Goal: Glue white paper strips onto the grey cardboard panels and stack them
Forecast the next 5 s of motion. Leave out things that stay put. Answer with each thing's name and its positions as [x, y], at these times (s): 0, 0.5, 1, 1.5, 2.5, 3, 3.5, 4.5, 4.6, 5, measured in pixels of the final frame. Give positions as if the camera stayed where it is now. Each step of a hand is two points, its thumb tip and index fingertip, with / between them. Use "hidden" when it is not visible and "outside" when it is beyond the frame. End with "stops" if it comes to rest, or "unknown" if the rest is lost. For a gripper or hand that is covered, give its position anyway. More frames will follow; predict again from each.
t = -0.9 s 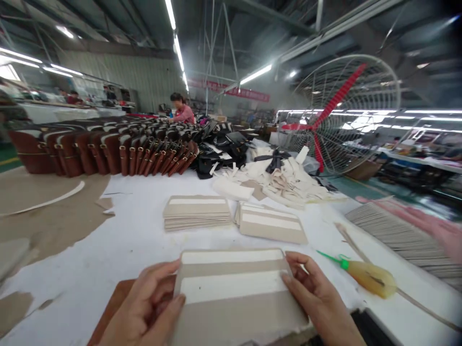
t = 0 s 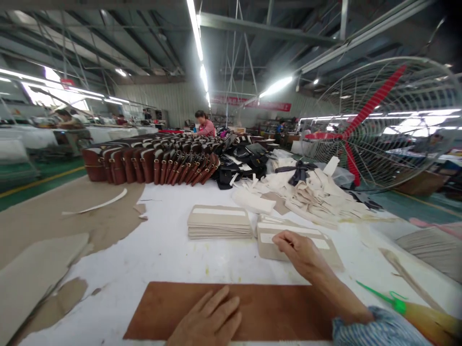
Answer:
grey cardboard panel: [219, 215] [216, 216] [213, 212] [204, 235] outside outside outside outside outside outside
glue bottle with green nozzle: [430, 322] [430, 322] [430, 322] [430, 322] [430, 322] [443, 330] outside [205, 295] [201, 295] [188, 295]
right hand: [276, 237]/[280, 250] [235, 225]/[234, 219] [236, 224]/[238, 219] [244, 229]/[235, 224] outside [450, 305]/outside outside [194, 301]/[204, 280] [190, 299]/[200, 281] [177, 300]/[182, 287]

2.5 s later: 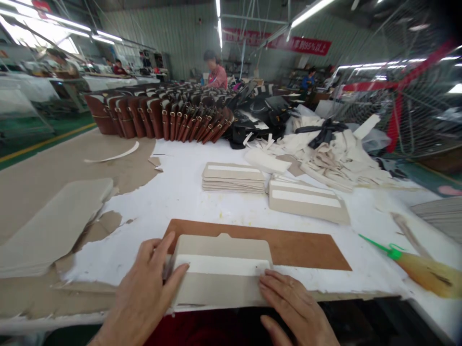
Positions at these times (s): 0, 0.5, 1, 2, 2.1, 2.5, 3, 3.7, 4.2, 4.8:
grey cardboard panel: [222, 269] [219, 266] [217, 264] [213, 275] [213, 274] [218, 271] [220, 275] [218, 271] [218, 270] [219, 267]
glue bottle with green nozzle: [426, 273] [424, 269] [445, 281] [194, 231] [189, 231] [175, 230] [199, 228] [250, 229] [287, 235] [314, 241]
right hand: [272, 310]/[259, 290] [437, 253]/[448, 257] outside/[450, 267] [209, 232]/[216, 218] [205, 230]/[213, 219] [194, 229]/[198, 220] [213, 228]/[216, 217] [251, 229]/[256, 219] [278, 233]/[285, 225] [302, 236]/[309, 230]

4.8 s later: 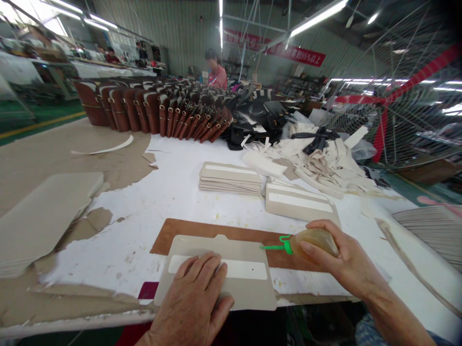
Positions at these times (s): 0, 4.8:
glue bottle with green nozzle: [314, 245] [390, 268]
left hand: [229, 291]/[228, 269] [168, 279]/[179, 283]
right hand: [300, 239]/[305, 233] [257, 296]/[260, 305]

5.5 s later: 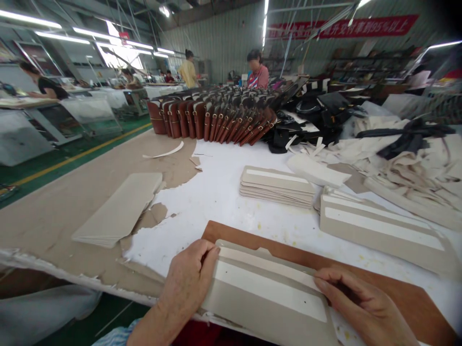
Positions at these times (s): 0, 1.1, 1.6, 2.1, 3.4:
left hand: [212, 248]/[215, 260] [214, 251]/[214, 252] stops

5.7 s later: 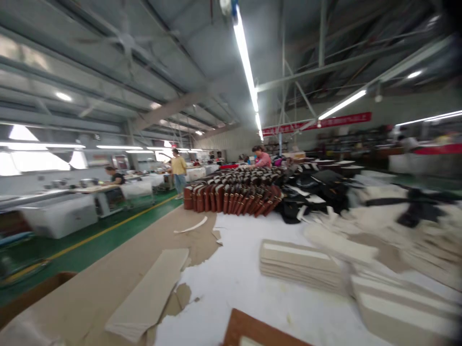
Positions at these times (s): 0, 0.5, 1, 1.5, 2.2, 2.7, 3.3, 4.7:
grey cardboard panel: hidden hidden outside [442, 317] [444, 320] [442, 314] [436, 308] [461, 317]
grey cardboard panel: [298, 256] [298, 256] [298, 256] [298, 256] [298, 256] [298, 256] [298, 256] [290, 251]
white paper strip: hidden hidden [354, 331] [434, 293] [457, 299] [457, 299] [457, 299] hidden

